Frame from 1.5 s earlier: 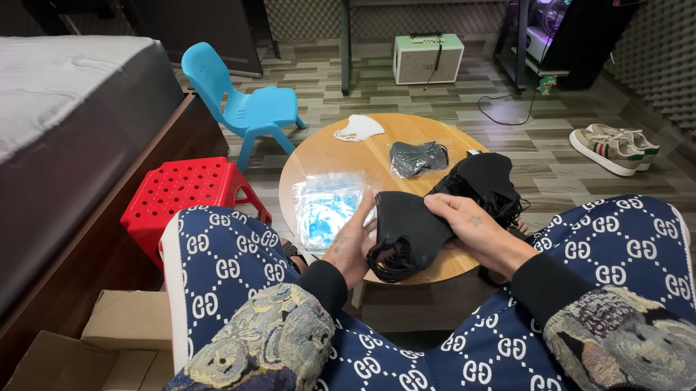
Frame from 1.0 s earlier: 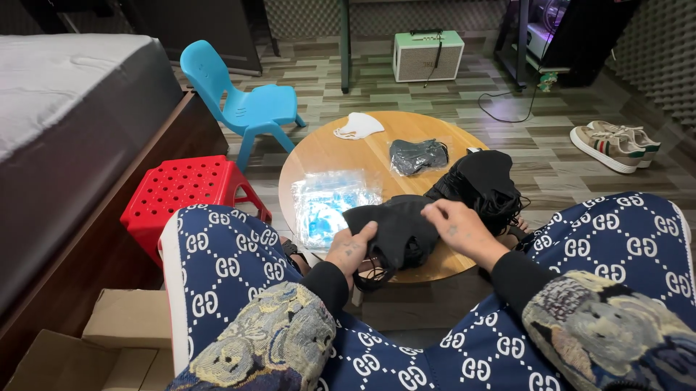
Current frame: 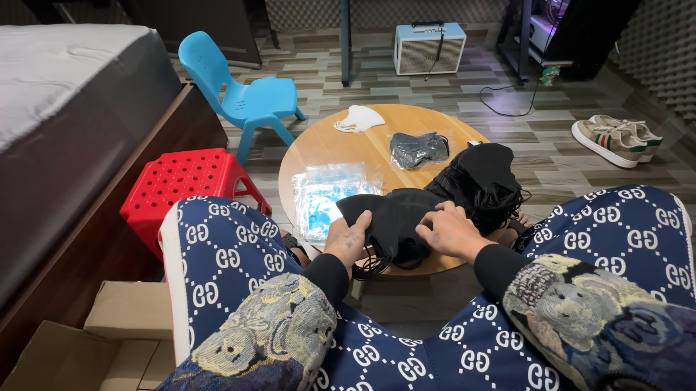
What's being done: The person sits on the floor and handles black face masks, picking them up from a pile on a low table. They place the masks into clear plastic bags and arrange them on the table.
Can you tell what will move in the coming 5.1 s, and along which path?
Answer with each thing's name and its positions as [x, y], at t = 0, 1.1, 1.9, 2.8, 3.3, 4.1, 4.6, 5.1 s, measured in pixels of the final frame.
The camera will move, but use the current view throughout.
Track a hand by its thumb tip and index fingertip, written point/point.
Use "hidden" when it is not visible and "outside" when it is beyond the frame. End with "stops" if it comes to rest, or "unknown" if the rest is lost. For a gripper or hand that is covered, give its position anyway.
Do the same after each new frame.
stack of black face masks: [378, 223] [393, 228] [400, 228] [406, 225] [380, 222] [374, 218] stops
black face mask: [420, 209] [406, 225] [407, 224] hidden hidden hidden hidden hidden
left hand: [368, 208]/[364, 218] [391, 204]/[388, 213] [388, 195]/[393, 215] [374, 173]/[384, 182] [365, 207]/[363, 217] [361, 202]/[356, 210] stops
right hand: [419, 229]/[422, 227] [418, 208]/[415, 205] [420, 196]/[420, 198] [422, 192]/[410, 198] [422, 198]/[422, 216] [424, 225]/[426, 220] [423, 232]/[428, 216] [429, 233]/[437, 199]

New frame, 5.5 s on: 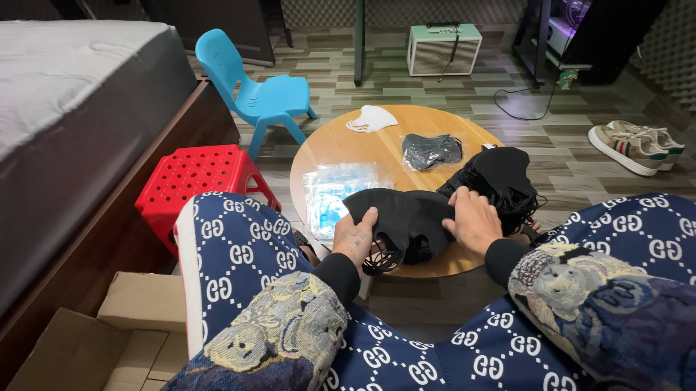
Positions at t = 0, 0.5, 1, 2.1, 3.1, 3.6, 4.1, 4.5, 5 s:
stack of black face masks: [385, 220] [388, 217] [400, 228] [415, 224] [393, 225] [388, 224] [390, 225] [391, 226] [395, 222]
black face mask: [430, 212] [466, 192] [410, 221] hidden hidden hidden hidden hidden hidden
black face mask: hidden hidden hidden hidden [428, 209] [428, 209] [428, 209] [430, 213] [470, 197]
left hand: [372, 205]/[367, 212] [374, 203]/[369, 210] [399, 209]/[390, 209] [380, 177]/[391, 176] [381, 215]/[375, 223] [383, 209]/[372, 213] [383, 211]/[372, 216] [389, 212]/[378, 219] [385, 208]/[379, 216]
right hand: [447, 221]/[456, 205] [487, 173]/[486, 169] [425, 206]/[424, 202] [432, 192]/[426, 208] [437, 208]/[437, 214] [430, 235]/[433, 228] [432, 231]/[436, 226] [445, 227]/[451, 210] [499, 185]/[497, 176]

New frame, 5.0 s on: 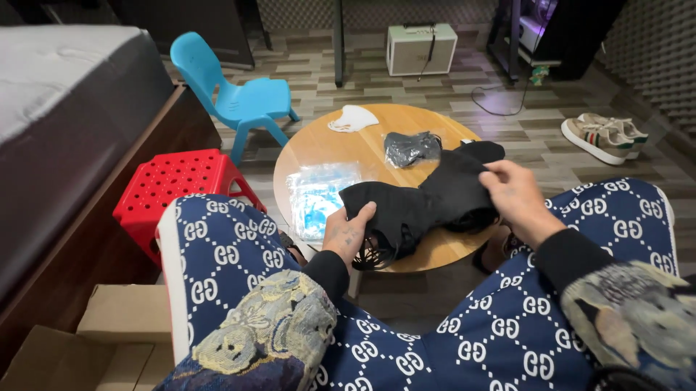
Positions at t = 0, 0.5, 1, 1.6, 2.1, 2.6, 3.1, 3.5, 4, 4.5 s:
black face mask: [455, 188] [396, 210] [396, 213] hidden hidden hidden hidden hidden hidden hidden
left hand: [372, 202]/[367, 210] [376, 198]/[373, 205] [386, 199]/[379, 206] [383, 189]/[382, 203] [365, 170]/[376, 167] [361, 169]/[367, 180] [369, 207]/[365, 217] [368, 206]/[363, 214] stops
right hand: [482, 175]/[480, 167] [421, 194]/[410, 192] [411, 198]/[416, 192] [411, 182]/[408, 194] [415, 185]/[405, 203] [419, 180]/[410, 195] [420, 187]/[419, 198] [420, 225]/[418, 215] [422, 222]/[427, 192] [436, 193]/[438, 187]

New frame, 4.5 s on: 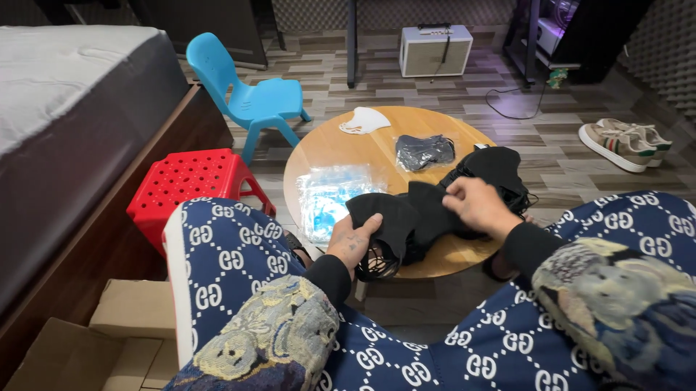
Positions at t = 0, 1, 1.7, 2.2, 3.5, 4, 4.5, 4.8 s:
stack of black face masks: [383, 224] [396, 229] [405, 231] [412, 229] [404, 234] [381, 226] stops
black face mask: [435, 211] [406, 225] [412, 227] hidden hidden hidden hidden hidden
left hand: [380, 212]/[372, 217] [394, 213]/[387, 213] [392, 203]/[391, 216] [384, 173]/[379, 183] [402, 219]/[398, 234] [373, 210]/[360, 220] stops
right hand: [446, 201]/[449, 195] [419, 210]/[424, 202] [420, 208]/[429, 198] [427, 195]/[423, 214] [415, 198]/[411, 211] [433, 236]/[432, 225] [434, 232]/[435, 222] [444, 231]/[454, 210]

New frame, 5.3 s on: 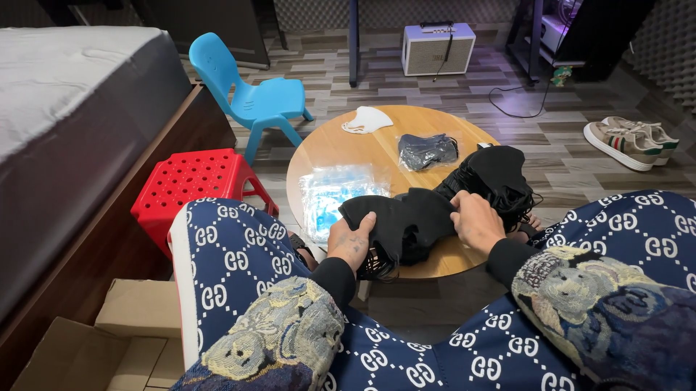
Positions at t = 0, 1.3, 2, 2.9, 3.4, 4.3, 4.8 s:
stack of black face masks: [378, 225] [397, 231] [408, 232] [416, 228] [406, 220] [427, 229] [430, 232]
black face mask: [428, 214] [408, 227] [415, 226] hidden hidden hidden hidden
left hand: [374, 210]/[363, 222] [394, 210]/[388, 219] [399, 204]/[396, 213] [379, 183]/[395, 185] [403, 204]/[399, 214] [316, 225]/[300, 232] [326, 247]/[301, 239]
right hand: [454, 215]/[455, 205] [431, 214]/[434, 212] [429, 200]/[432, 196] [432, 197]/[424, 211] [431, 185]/[429, 188] [440, 214]/[443, 221] [441, 214]/[449, 226]

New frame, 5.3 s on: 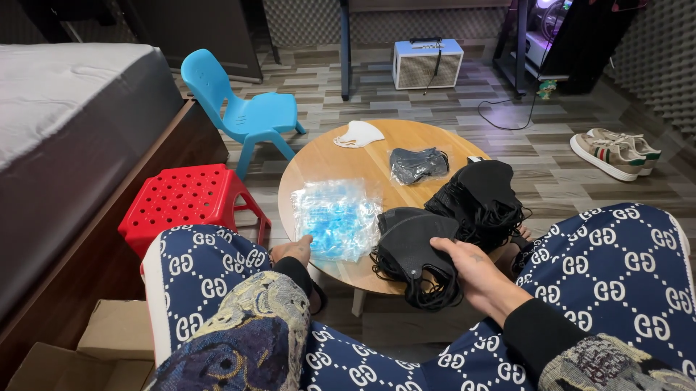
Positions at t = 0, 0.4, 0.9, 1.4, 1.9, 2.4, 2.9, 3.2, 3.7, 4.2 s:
stack of black face masks: [421, 252] [421, 254] [421, 244] [409, 236] [421, 264] [455, 204] [435, 209] [421, 232] [411, 255] [423, 262]
clear plastic bag: [336, 220] [334, 223] [339, 212] [356, 202] [371, 238] [393, 240] [394, 239] [395, 244] [408, 253] [420, 264]
left hand: [315, 239]/[300, 254] [300, 241]/[294, 241] [316, 206]/[296, 196] [345, 198]/[340, 192] [364, 206]/[355, 214] [377, 223]/[371, 220] [398, 220]/[393, 210] [404, 223]/[398, 212] [414, 209]/[399, 193] [406, 186]/[384, 170]
right hand: [430, 236]/[442, 244] [428, 239]/[441, 246] [433, 227]/[427, 233] [421, 220]/[413, 224] [428, 251]/[418, 248] [459, 193]/[457, 178] [437, 204]/[424, 190] [427, 223]/[417, 214] [411, 223]/[407, 219] [437, 230]/[430, 229]

